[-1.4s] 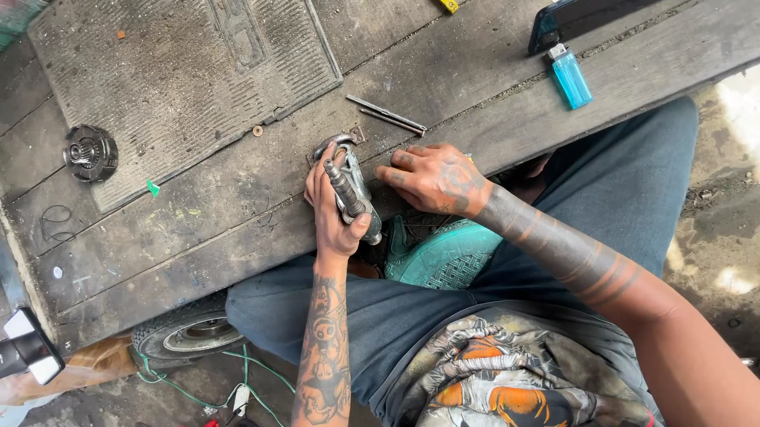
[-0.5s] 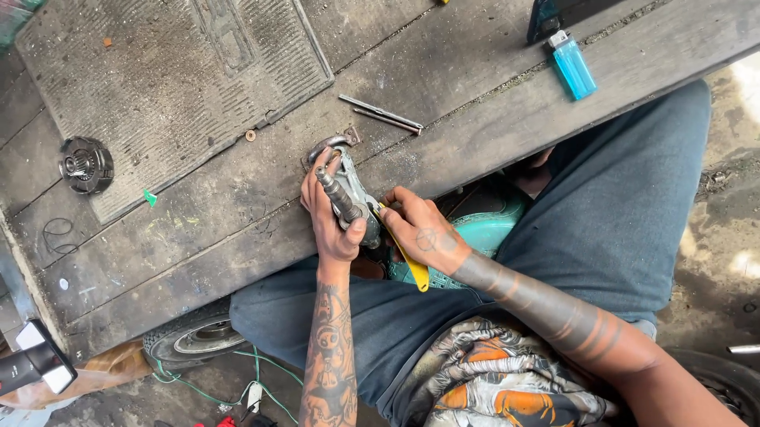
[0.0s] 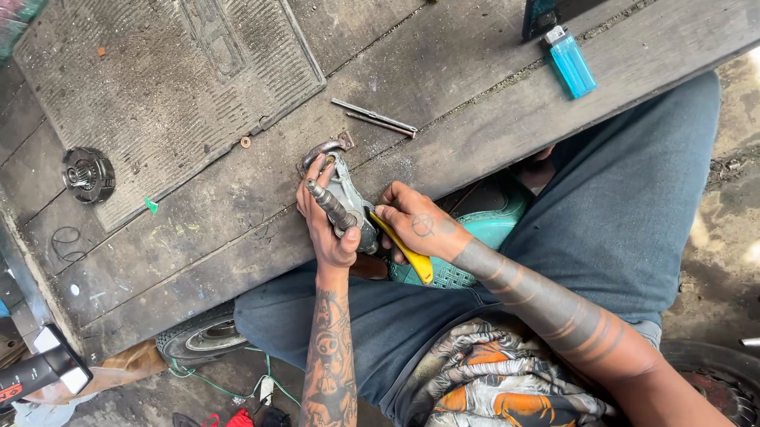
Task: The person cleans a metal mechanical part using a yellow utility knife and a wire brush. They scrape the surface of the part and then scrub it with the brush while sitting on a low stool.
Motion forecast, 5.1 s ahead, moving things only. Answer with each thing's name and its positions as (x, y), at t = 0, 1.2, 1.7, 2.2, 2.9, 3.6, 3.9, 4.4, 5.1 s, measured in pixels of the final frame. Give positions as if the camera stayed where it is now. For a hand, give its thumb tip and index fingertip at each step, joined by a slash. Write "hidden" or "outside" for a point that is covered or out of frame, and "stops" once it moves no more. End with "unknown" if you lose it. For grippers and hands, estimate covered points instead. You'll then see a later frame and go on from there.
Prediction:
yellow utility knife: (403, 244) (401, 245) (399, 245) (401, 244) (395, 183) (419, 183) (420, 168) (425, 174) (412, 242)
right hand: (379, 212)/(378, 215) (379, 209)/(376, 211) (377, 208)/(375, 210) (380, 207)/(377, 207) (376, 191)/(378, 184) (376, 196)/(367, 192) (371, 194)/(362, 191) (370, 196)/(368, 198) (380, 209)/(381, 203)

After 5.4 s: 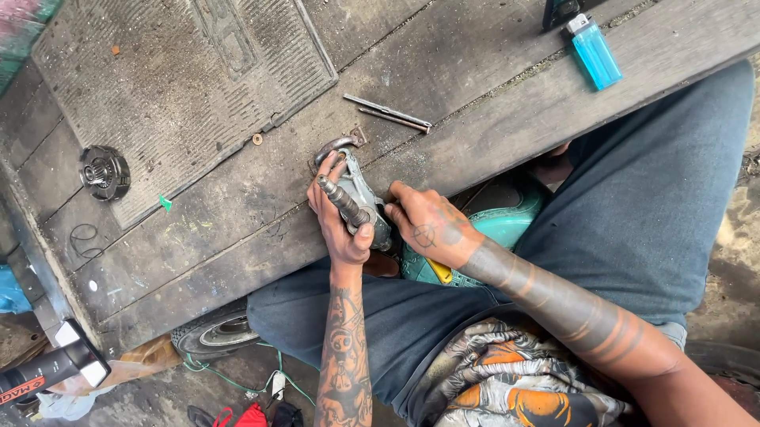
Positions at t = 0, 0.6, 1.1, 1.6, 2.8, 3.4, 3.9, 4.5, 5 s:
yellow utility knife: (425, 251) (420, 252) (419, 253) (418, 253) (414, 238) (415, 241) (414, 240) (413, 239) (419, 214)
right hand: (390, 209)/(390, 210) (388, 207)/(389, 209) (387, 206)/(386, 208) (386, 204)/(384, 205) (385, 198)/(382, 200) (384, 199)/(383, 201) (384, 199)/(382, 200) (385, 197)/(381, 198) (394, 194)/(392, 181)

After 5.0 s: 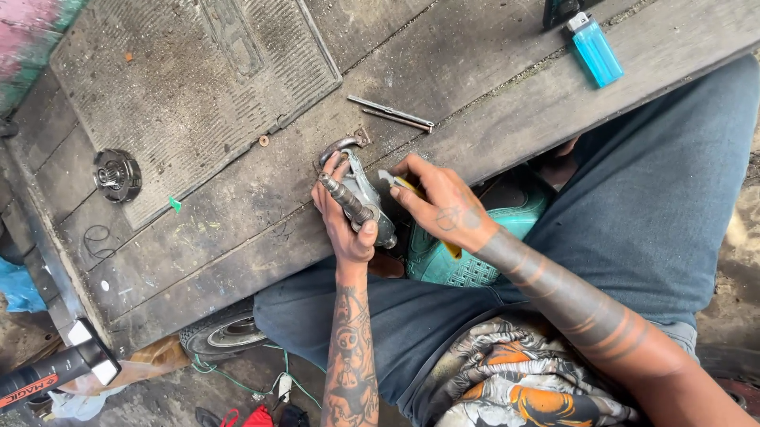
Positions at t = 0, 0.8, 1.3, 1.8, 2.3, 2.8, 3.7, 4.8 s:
right hand: (398, 192)/(396, 179) (399, 210)/(380, 193) stops

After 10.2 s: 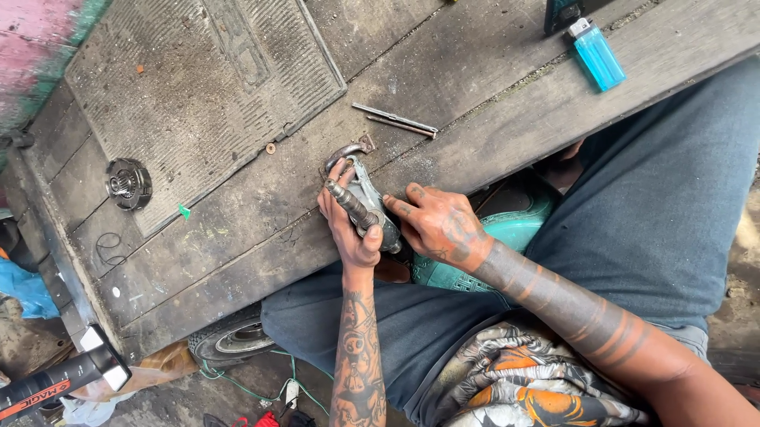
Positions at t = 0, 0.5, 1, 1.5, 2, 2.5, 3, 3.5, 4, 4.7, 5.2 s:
grey metal arm with shaft: (367, 204) (365, 209) (365, 209) (364, 210) (374, 196) outside outside outside outside outside outside
yellow utility knife: hidden hidden hidden (431, 204) (529, 230) (621, 355) outside outside outside hidden hidden
left hand: (386, 230)/(353, 169) (384, 231)/(352, 170) (384, 231)/(352, 170) (379, 225)/(345, 179) (408, 208)/(372, 189) outside/(310, 400) outside outside outside outside outside
right hand: (403, 216)/(386, 201) (399, 211)/(382, 196) (397, 211)/(389, 203) (411, 183)/(404, 158) (511, 208)/(505, 179) (615, 329)/(554, 288) outside outside outside outside outside

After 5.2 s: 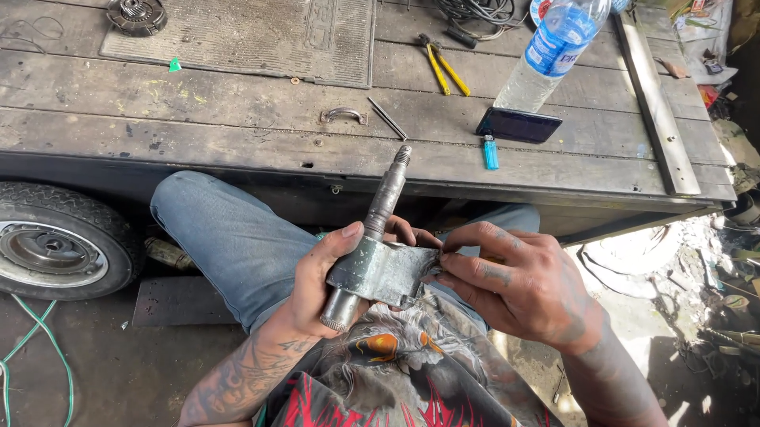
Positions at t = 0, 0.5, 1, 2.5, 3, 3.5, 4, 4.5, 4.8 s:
grey metal arm with shaft: (382, 268) (390, 277) (395, 280) (406, 285) (406, 284) (409, 284) (412, 280) stops
left hand: (360, 226)/(412, 242) (370, 232)/(419, 252) (377, 235)/(426, 255) (393, 240)/(441, 256) (390, 241)/(438, 255) (392, 240)/(444, 258) (398, 237)/(447, 251) (399, 239)/(448, 251) (394, 234)/(446, 246)
right hand: (440, 283)/(445, 263) (445, 288)/(449, 271) (449, 297)/(455, 282) (455, 308)/(462, 292) (457, 303)/(463, 288) (461, 300)/(471, 287) (465, 298)/(472, 283) (456, 302)/(463, 289) (460, 295)/(469, 287)

